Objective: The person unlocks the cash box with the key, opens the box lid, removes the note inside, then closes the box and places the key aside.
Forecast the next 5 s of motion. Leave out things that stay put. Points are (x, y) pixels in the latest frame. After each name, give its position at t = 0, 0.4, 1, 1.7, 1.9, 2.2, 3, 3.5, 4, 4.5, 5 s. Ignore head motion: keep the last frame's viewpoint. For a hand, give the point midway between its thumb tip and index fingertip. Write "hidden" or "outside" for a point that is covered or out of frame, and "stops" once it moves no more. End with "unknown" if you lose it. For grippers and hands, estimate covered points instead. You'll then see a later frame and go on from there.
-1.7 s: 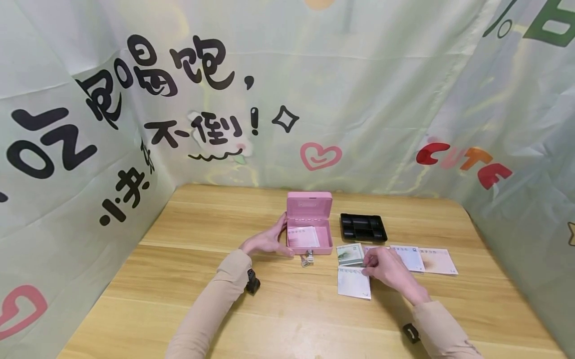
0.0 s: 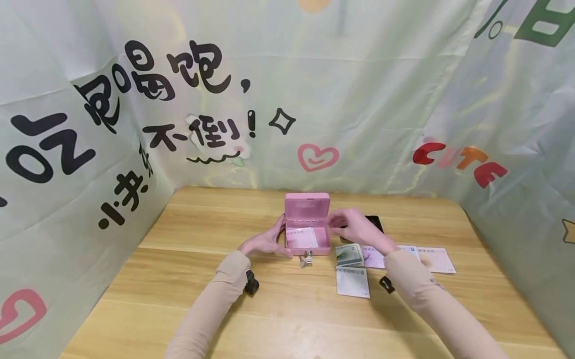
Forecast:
pink folded banknote: (302, 237) (302, 237) (300, 238) (301, 238) (301, 238) (301, 238) (300, 236) (302, 232) (305, 228) (309, 229) (330, 236)
right hand: (333, 230) (309, 234) (308, 236) (309, 234) (309, 235) (309, 234) (308, 231) (311, 223) (316, 221) (325, 222) (346, 230)

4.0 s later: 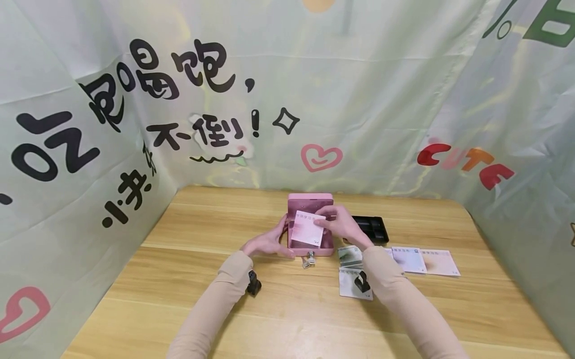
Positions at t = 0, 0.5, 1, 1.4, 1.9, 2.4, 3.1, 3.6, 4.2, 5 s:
pink folded banknote: (308, 228) (312, 229) (332, 237) (346, 242) (362, 251) (380, 262) (392, 272) (392, 280) (390, 285) (389, 287)
right hand: (320, 221) (329, 223) (350, 231) (364, 237) (379, 243) (393, 251) (402, 261) (401, 271) (400, 277) (399, 279)

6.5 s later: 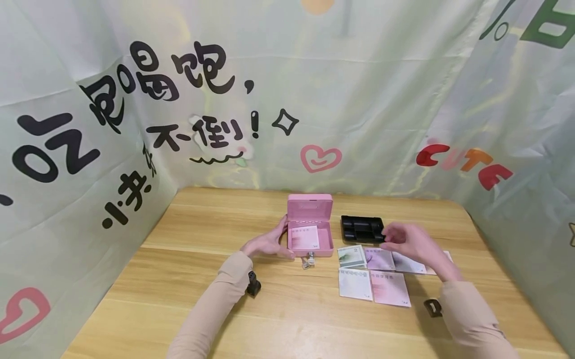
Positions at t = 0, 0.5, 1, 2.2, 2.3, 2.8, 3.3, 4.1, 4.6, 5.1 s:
pink folded banknote: (305, 237) (305, 237) (305, 237) (304, 239) (304, 239) (304, 239) (302, 238) (308, 231) (316, 227) (333, 240)
right hand: (387, 244) (343, 230) (317, 234) (311, 239) (311, 238) (310, 238) (312, 234) (317, 223) (327, 219) (344, 230)

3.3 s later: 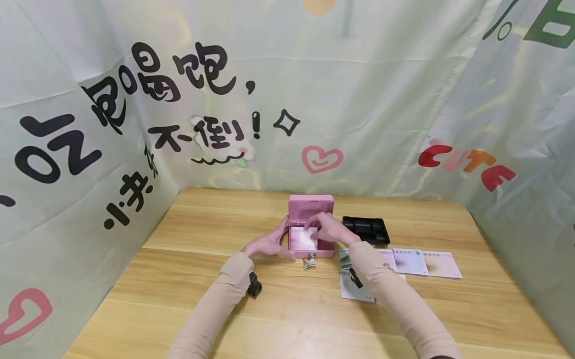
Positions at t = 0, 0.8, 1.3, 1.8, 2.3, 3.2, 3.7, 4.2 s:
pink folded banknote: (304, 238) (309, 232) (317, 228) (334, 240) (360, 254) (412, 271) (427, 284) (432, 291)
right hand: (313, 235) (318, 224) (329, 220) (346, 231) (373, 244) (425, 260) (439, 269) (442, 277)

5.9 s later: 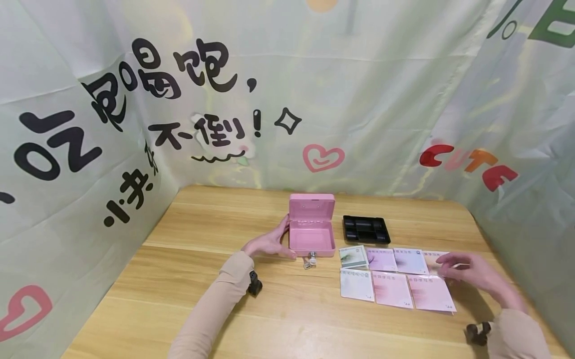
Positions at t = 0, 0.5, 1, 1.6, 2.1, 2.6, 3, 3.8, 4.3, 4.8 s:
black coin tray: (366, 229) (366, 229) (366, 229) (366, 229) (367, 230) (366, 230) (367, 230) (366, 227) (356, 230) (341, 231)
right hand: (447, 271) (437, 246) (405, 228) (372, 228) (368, 233) (369, 233) (368, 234) (368, 231) (360, 233) (344, 236)

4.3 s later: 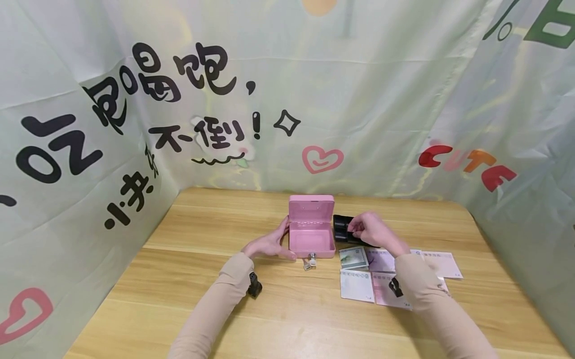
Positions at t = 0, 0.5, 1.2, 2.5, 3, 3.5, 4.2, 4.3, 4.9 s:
black coin tray: (356, 230) (341, 232) (318, 234) (311, 237) stops
left hand: (298, 235) (298, 236) (298, 235) (297, 235) (297, 235) (297, 235) (297, 236) (297, 236) (296, 216)
right hand: (359, 234) (344, 236) (322, 236) (314, 238) (315, 238) (314, 239) (312, 231) (314, 228) (338, 208)

